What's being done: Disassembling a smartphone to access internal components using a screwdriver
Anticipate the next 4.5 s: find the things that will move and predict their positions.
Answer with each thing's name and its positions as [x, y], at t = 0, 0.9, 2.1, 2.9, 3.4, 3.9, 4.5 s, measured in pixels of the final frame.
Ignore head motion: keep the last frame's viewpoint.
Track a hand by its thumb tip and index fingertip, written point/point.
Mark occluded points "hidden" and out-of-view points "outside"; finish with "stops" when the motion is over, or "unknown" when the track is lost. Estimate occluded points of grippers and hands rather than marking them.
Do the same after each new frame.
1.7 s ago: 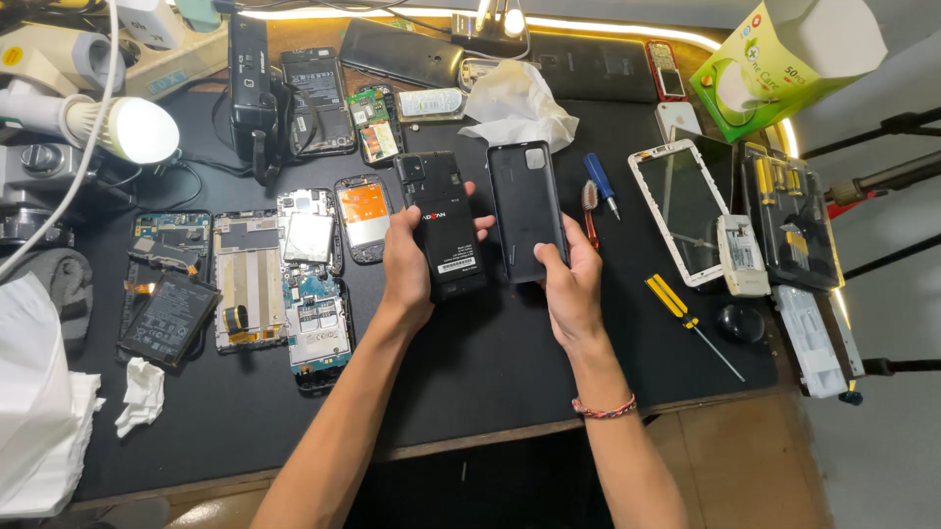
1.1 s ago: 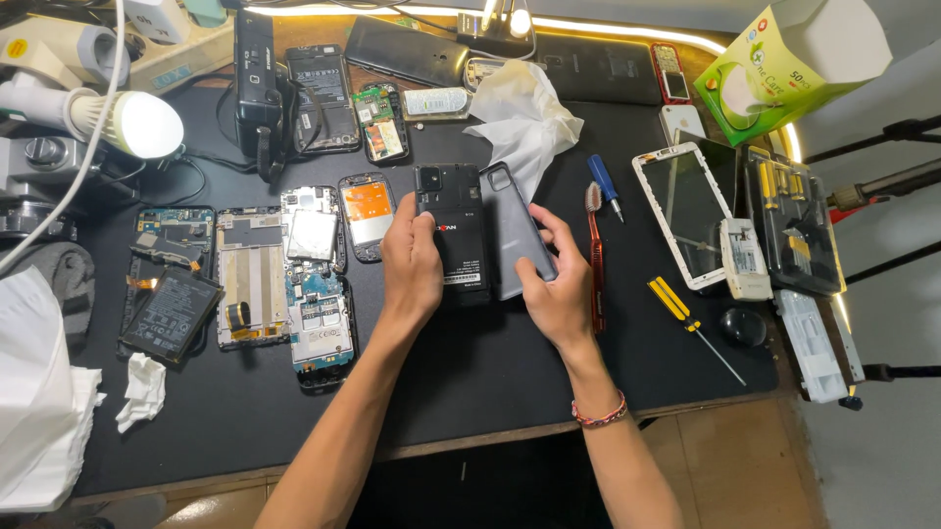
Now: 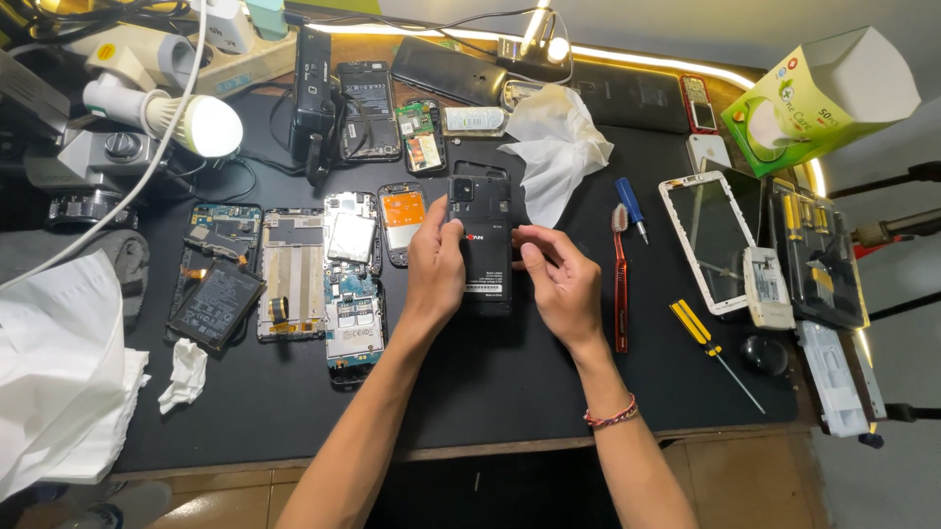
black smartphone body: [479, 245] [541, 264] [512, 236] [502, 232] [492, 224] [442, 215] [433, 204]
black Advan battery: [484, 257] [538, 275] [511, 252] [518, 240] [515, 250] [511, 234] [480, 200]
left hand: [454, 223]/[469, 192] [523, 271]/[516, 219] [504, 232]/[507, 185] [487, 228]/[486, 187] [475, 223]/[468, 182] [407, 211]/[407, 175] [389, 207]/[391, 176]
right hand: [524, 244]/[519, 228] [576, 249]/[569, 237] [515, 287]/[526, 258] [562, 270]/[539, 250] [548, 273]/[538, 245] [534, 253]/[541, 245] [500, 255]/[506, 245]

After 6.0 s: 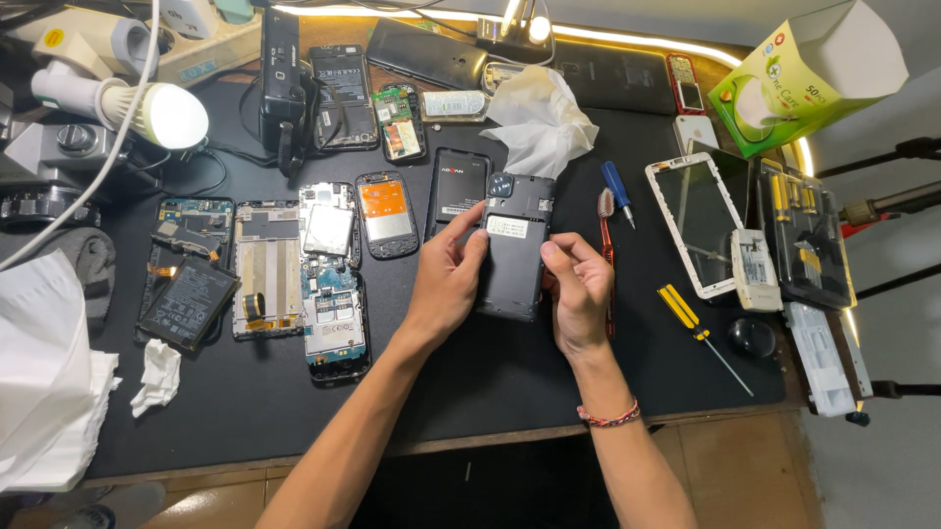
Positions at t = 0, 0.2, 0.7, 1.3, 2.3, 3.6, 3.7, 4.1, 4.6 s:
black smartphone body: [515, 245] [514, 245] [518, 246] [527, 250] [547, 278] stops
blue-handled screwdriver: [617, 193] [617, 193] [617, 193] [617, 193] [617, 193] [632, 198] [636, 197] [666, 193] [614, 247]
left hand: [481, 235]/[491, 203] [482, 233]/[493, 203] [484, 237]/[494, 208] [503, 244]/[509, 213] [533, 283]/[520, 216] [639, 245]/[654, 233] [637, 244]/[651, 233] [636, 250]/[649, 239] [624, 261]/[630, 240]
right hand: [543, 245]/[537, 251] [544, 243]/[538, 248] [548, 245]/[541, 254] [560, 243]/[559, 237] [574, 262]/[581, 235] [663, 207]/[666, 213] [670, 203]/[673, 208] [707, 182]/[709, 185] [650, 222]/[645, 221]

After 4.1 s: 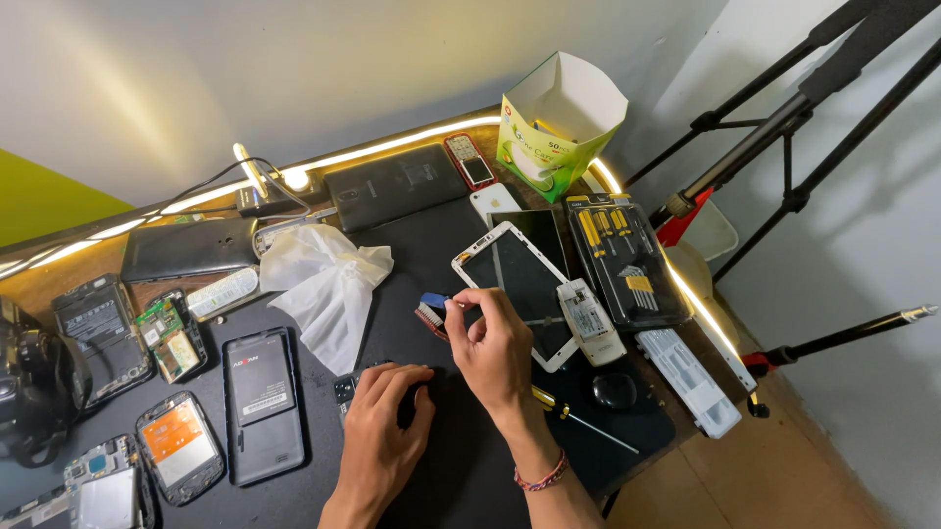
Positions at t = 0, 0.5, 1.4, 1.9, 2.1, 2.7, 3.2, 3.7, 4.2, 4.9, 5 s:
blue-handled screwdriver: [445, 307] [398, 401] [374, 455] [383, 445] [386, 438] [395, 438] [439, 417] [434, 368] [414, 377] [369, 381] [359, 384]
left hand: [422, 391]/[430, 376] [384, 437]/[372, 420] [333, 520]/[329, 506] [305, 489]/[310, 483] [308, 477]/[311, 472] [331, 486]/[324, 486] [234, 480]/outside [235, 471]/[260, 518] [301, 461]/[288, 515] [252, 459]/[241, 465] [243, 455]/[242, 455]
right hand: [452, 304]/[457, 305] [387, 391]/[389, 385] [381, 470]/[384, 452] [390, 453]/[393, 433] [391, 446]/[403, 419] [368, 462]/[413, 394] [402, 430]/[440, 387] [431, 363]/[421, 347] [411, 372]/[409, 368] [347, 379]/[359, 358] [332, 387]/[352, 355]

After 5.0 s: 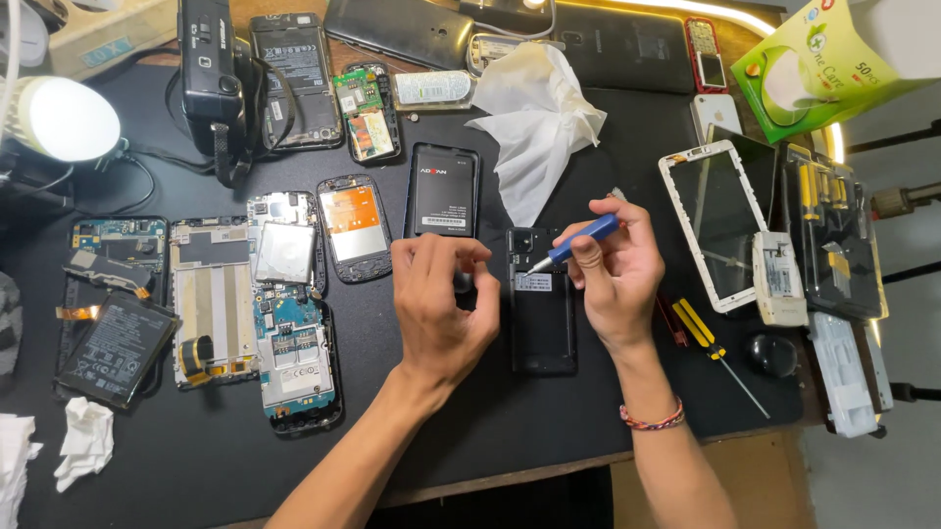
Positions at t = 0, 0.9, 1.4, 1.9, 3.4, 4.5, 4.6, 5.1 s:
blue-handled screwdriver: [572, 244] [540, 267] [519, 273] [525, 261] [528, 266] [526, 267] [528, 267] [520, 273]
left hand: [472, 264]/[487, 262] [422, 295]/[427, 239] [422, 294]/[437, 245] [425, 291]/[443, 251] [442, 284]/[465, 277] [514, 283]/[511, 271] [514, 284]/[508, 272] [519, 302]/[507, 268]
right hand: [582, 232]/[594, 210] [531, 278]/[581, 245] [504, 283]/[548, 257] [504, 268]/[547, 247] [523, 270]/[552, 250] [516, 274]/[544, 246] [518, 276]/[546, 248] [523, 279]/[532, 255]

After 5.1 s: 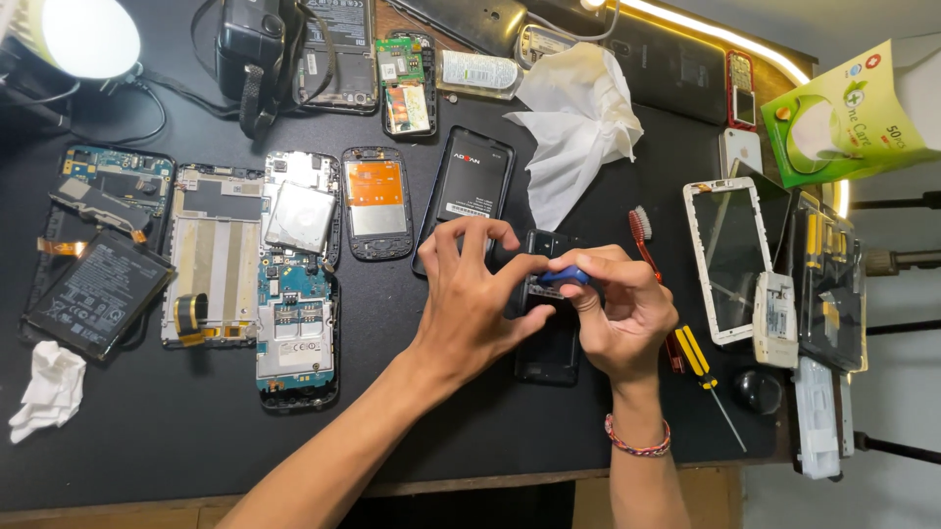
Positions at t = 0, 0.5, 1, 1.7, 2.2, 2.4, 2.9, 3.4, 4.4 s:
left hand: [541, 306]/[540, 270] [539, 286]/[541, 272] [492, 294]/[532, 260] [461, 278]/[497, 256] [461, 279]/[495, 264] [460, 278]/[495, 263] [460, 281]/[493, 267] [464, 275]/[500, 273] [461, 271]/[495, 275]
right hand: [563, 285]/[576, 262] [548, 285]/[568, 259] [551, 285]/[570, 265] [553, 279]/[584, 263] [554, 279]/[578, 262] [542, 281]/[572, 264] [513, 301]/[494, 317] [549, 275]/[593, 264] [534, 288]/[559, 288]

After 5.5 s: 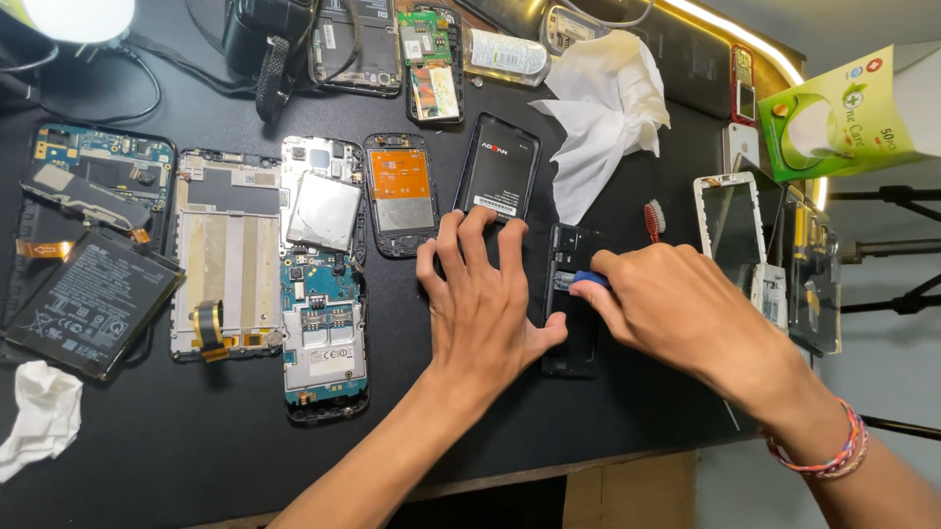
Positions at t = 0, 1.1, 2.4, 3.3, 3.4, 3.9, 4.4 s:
blue-handled screwdriver: [588, 279] [574, 281] hidden hidden hidden hidden [629, 288]
left hand: [555, 318]/[516, 236] [549, 319]/[508, 234] [549, 319]/[511, 235] [550, 312]/[514, 237] [553, 313]/[514, 237] [563, 306]/[547, 262] [574, 281]/[580, 283]
right hand: [579, 290]/[623, 298] [572, 288]/[605, 291] [599, 298]/[589, 291] [562, 289]/[592, 298] [568, 284]/[589, 293] [601, 277]/[600, 282] [626, 291]/[624, 279]

